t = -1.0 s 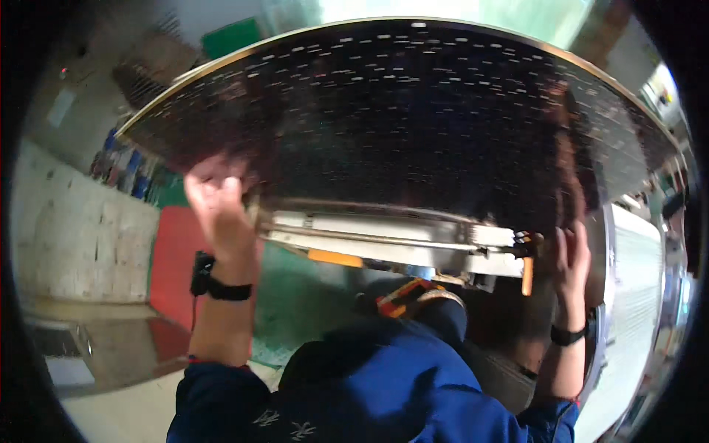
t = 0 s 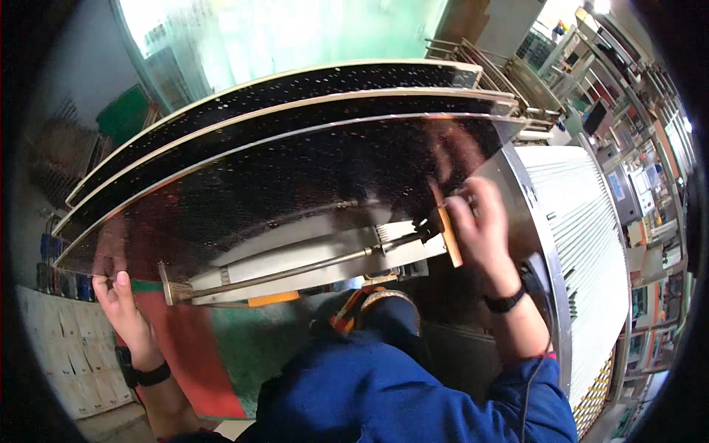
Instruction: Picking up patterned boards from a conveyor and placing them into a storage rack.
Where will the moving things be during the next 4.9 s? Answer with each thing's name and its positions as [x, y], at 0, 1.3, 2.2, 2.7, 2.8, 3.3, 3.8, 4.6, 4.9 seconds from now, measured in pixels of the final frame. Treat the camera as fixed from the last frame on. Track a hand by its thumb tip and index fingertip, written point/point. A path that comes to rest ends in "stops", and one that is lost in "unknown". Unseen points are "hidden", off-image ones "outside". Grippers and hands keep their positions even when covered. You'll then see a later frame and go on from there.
glossy black patterned board: [305, 190] [294, 211] [306, 211] [288, 247] stops
left hand: [113, 273]/[101, 249] [134, 219]/[128, 157] [226, 206]/[228, 128] [336, 294]/[345, 268] [349, 278]/[352, 249] [370, 255]/[366, 252] [375, 251]/[365, 258] [351, 284]/[357, 266] [239, 312]/[238, 305]
right hand: [456, 202]/[469, 184] [438, 222]/[441, 168] [373, 254]/[377, 246] [369, 256]/[373, 248] [371, 257]/[373, 246] [381, 258]/[382, 244] [386, 247]/[388, 243] [390, 237]/[390, 235] [395, 234]/[396, 224]

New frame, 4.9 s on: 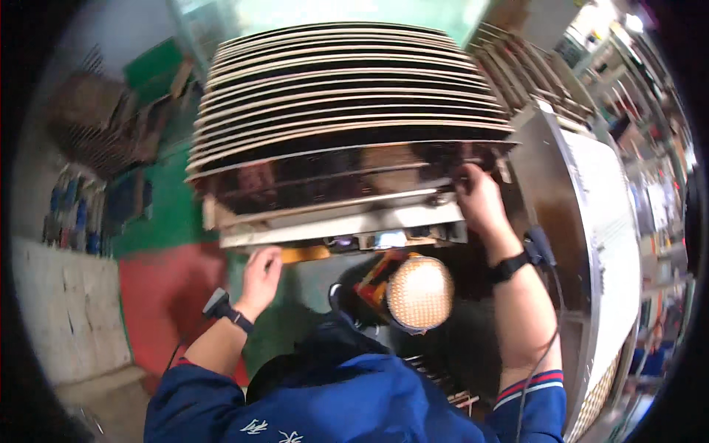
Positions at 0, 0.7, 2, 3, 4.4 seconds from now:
left hand: [278, 259]/[278, 251] [261, 238]/[259, 239] [261, 235]/[265, 230] [257, 227]/[262, 232] [263, 206]/[261, 169]
right hand: [456, 183]/[456, 174] [510, 187]/[507, 196] unknown

